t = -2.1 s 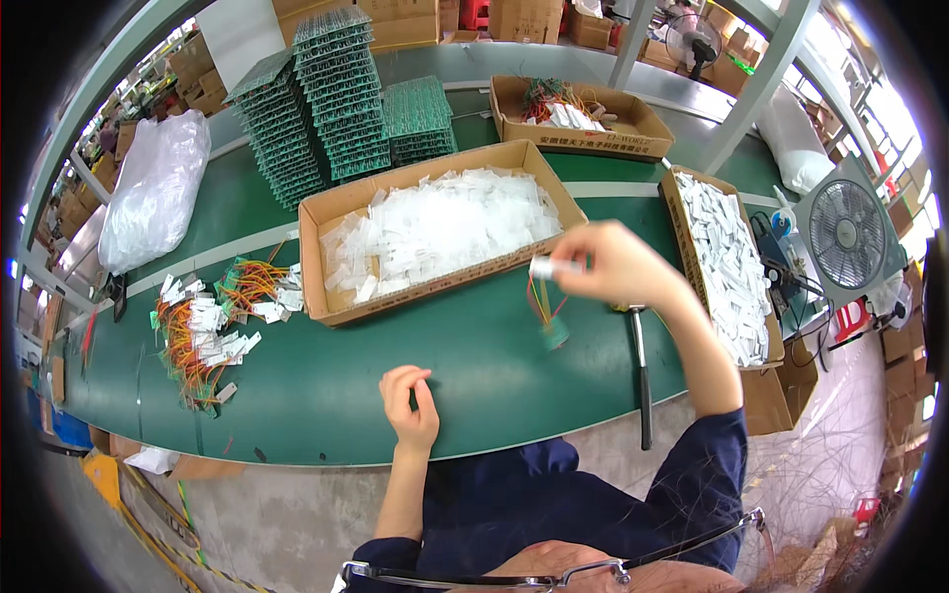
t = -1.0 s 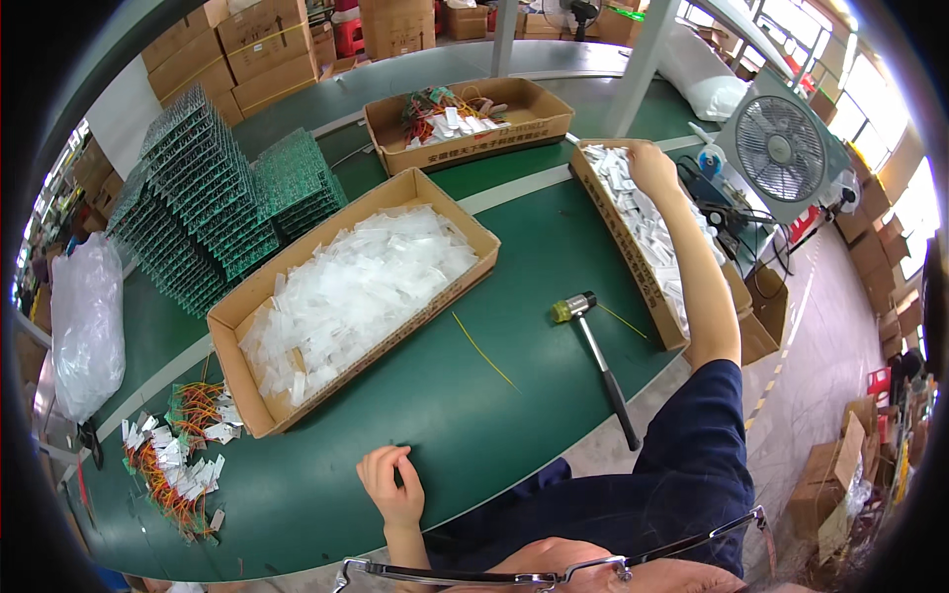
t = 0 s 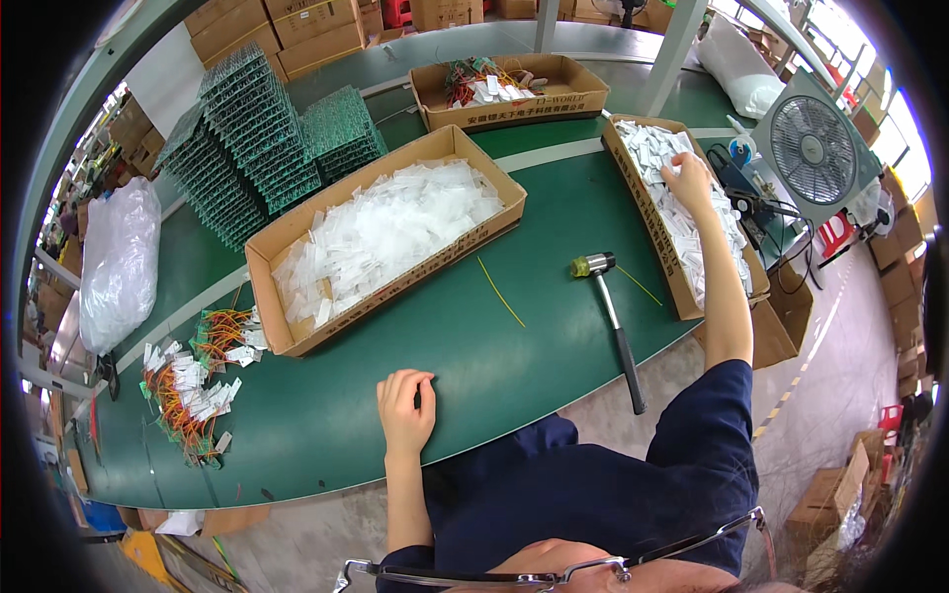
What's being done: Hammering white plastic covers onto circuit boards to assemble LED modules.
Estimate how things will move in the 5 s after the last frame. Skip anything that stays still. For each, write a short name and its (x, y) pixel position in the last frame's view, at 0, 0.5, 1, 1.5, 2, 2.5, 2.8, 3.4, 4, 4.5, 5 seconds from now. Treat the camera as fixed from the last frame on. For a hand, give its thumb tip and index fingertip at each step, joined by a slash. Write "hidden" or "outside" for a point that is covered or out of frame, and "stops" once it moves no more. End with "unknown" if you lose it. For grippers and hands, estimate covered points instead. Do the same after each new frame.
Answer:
white plastic housing: (672, 169) (497, 337) (475, 363) (474, 361) (472, 364) (473, 364) (473, 363) (474, 373) (473, 385) stops
LED circuit board with orange and yellow wires: hidden hidden hidden hidden hidden (144, 399) (120, 389) (255, 386) (370, 410) (420, 413) (423, 412)
left hand: (427, 380)/(429, 379) (423, 378)/(425, 377) (384, 341)/(386, 340) (275, 299)/(270, 293) (226, 397)/(217, 387) (142, 404)/(139, 400) (119, 391)/(114, 385) (261, 396)/(255, 377) (381, 406)/(373, 379) (470, 396)/(462, 379) (462, 396)/(457, 384)
right hand: (660, 170)/(674, 162) (507, 341)/(493, 334) (487, 370)/(475, 365) (490, 370)/(479, 362) (485, 371)/(474, 363) (486, 370)/(475, 363) (485, 370)/(474, 363) (486, 377)/(470, 361) (493, 388)/(479, 360) (488, 386)/(476, 364) (488, 389)/(480, 383)

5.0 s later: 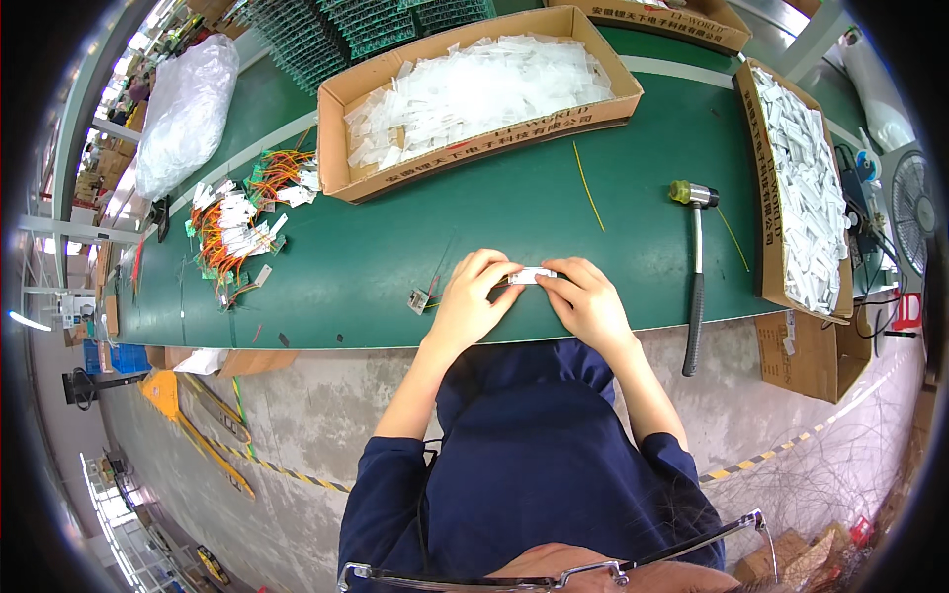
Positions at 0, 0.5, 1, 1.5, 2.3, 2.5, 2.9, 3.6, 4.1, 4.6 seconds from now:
LED circuit board with orange and yellow wires: (472, 289) (471, 288) (471, 289) (475, 278) (474, 270) stops
left hand: (518, 285)/(517, 271) (499, 293)/(500, 282) (499, 286)/(494, 283) (501, 277)/(503, 265) (501, 290)/(506, 268) (500, 291)/(506, 270) (500, 292)/(504, 271) (506, 294)/(510, 263) stops

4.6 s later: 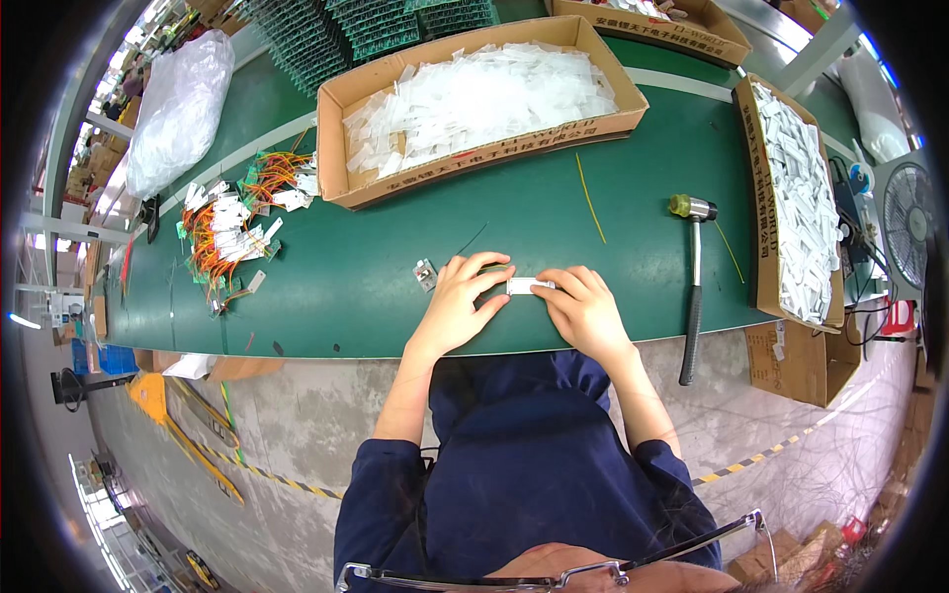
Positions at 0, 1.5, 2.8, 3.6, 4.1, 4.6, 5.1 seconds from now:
translucent plastic cover: hidden hidden (584, 274) (538, 281) stops
right hand: (550, 303)/(538, 288) (518, 102)/(524, 98) (593, 283)/(591, 264) (541, 294)/(531, 281) stops

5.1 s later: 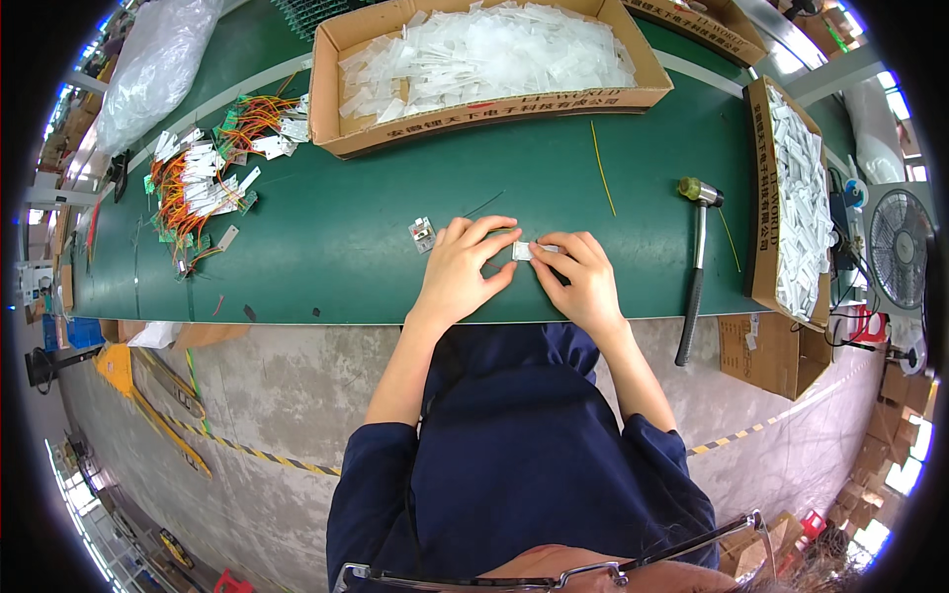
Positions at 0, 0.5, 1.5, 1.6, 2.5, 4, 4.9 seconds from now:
white plastic housing: (528, 251) (534, 253) (537, 252) (537, 251) (538, 251) (531, 255) (545, 268)
LED circuit board with orange and yellow wires: hidden hidden (476, 240) (475, 239) (477, 240) (471, 245) (505, 251)
mallet with yellow and black head: (698, 261) (698, 261) (674, 277) (650, 302) (639, 287) (666, 246) (668, 247)
right hand: (537, 262)/(536, 248) (538, 261)/(535, 243) (679, 336)/(694, 303) (664, 348)/(676, 320) (652, 337)/(665, 306) (665, 284)/(675, 265) (552, 271)/(552, 256)

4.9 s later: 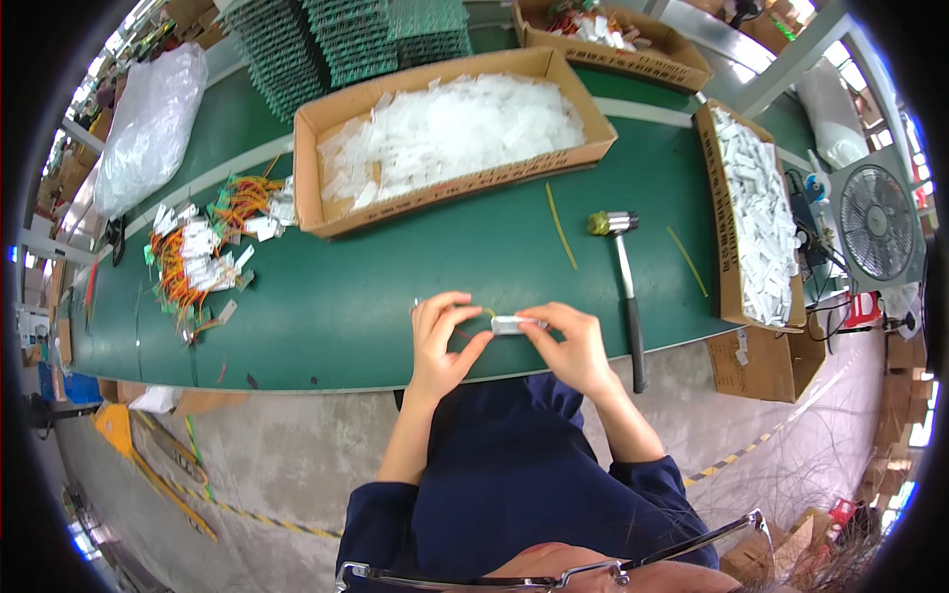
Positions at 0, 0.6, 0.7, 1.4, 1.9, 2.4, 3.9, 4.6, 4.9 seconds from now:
white plastic housing: (515, 325) (626, 1) outside hidden hidden hidden hidden hidden hidden
LED circuit board with orange and yellow wires: (477, 314) (603, 20) outside hidden hidden hidden hidden hidden hidden
translucent plastic cover: (515, 322) (626, 1) outside hidden hidden hidden hidden hidden hidden
white plastic housing: hidden hidden hidden hidden (725, 154) (539, 296) (489, 311) stops
LED circuit board with orange and yellow wires: hidden hidden hidden hidden hidden hidden (192, 269) (346, 318) (399, 320)
left hand: (489, 335)/(474, 312) (439, 346)/(441, 358) (434, 349)/(438, 361) (438, 339)/(444, 351) (433, 336)/(442, 345) (438, 333)/(447, 344) (203, 273)/(199, 267) (279, 300)/(301, 280) (299, 306)/(322, 290)
right hand: (521, 327)/(520, 314) outside outside (744, 124)/(740, 120) (725, 160)/(722, 145) (554, 313)/(531, 291) (505, 315)/(504, 296) (435, 343)/(419, 294) (460, 335)/(447, 314)

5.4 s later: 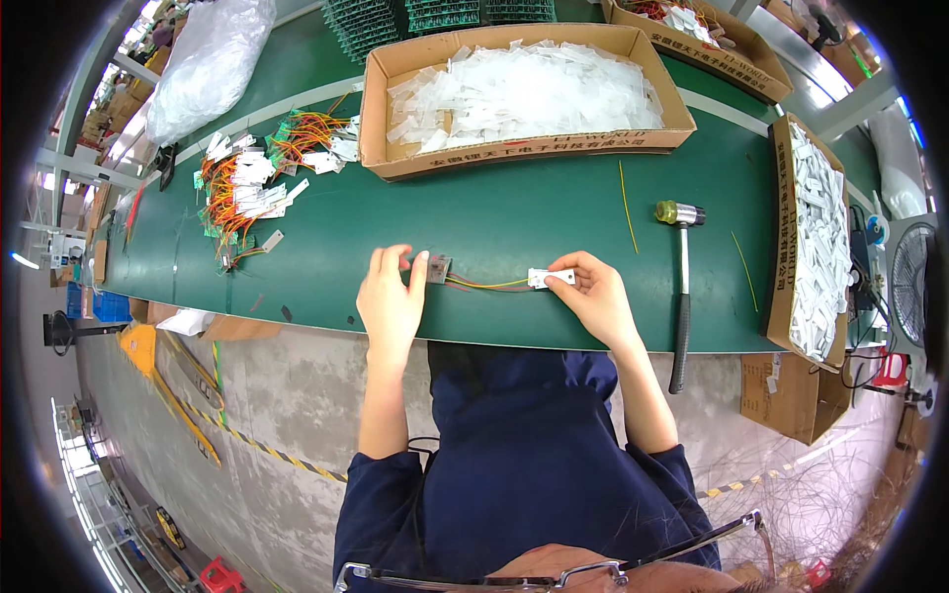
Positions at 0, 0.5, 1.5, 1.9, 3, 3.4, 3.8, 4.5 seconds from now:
LED circuit board with orange and yellow wires: (492, 283) (497, 288) (490, 285) (489, 285) (497, 258) (496, 260) stops
left hand: (419, 256)/(406, 251) (540, 302)/(544, 280) (532, 297)/(540, 279) (530, 302)/(536, 287) (519, 290)/(519, 277) (518, 296)/(524, 274) (526, 308)/(530, 279) (525, 307)/(531, 278)
right hand: (548, 280)/(550, 268) (547, 292)/(546, 282) (570, 300)/(562, 286) (571, 304)/(559, 285) (557, 295)/(560, 285) stops

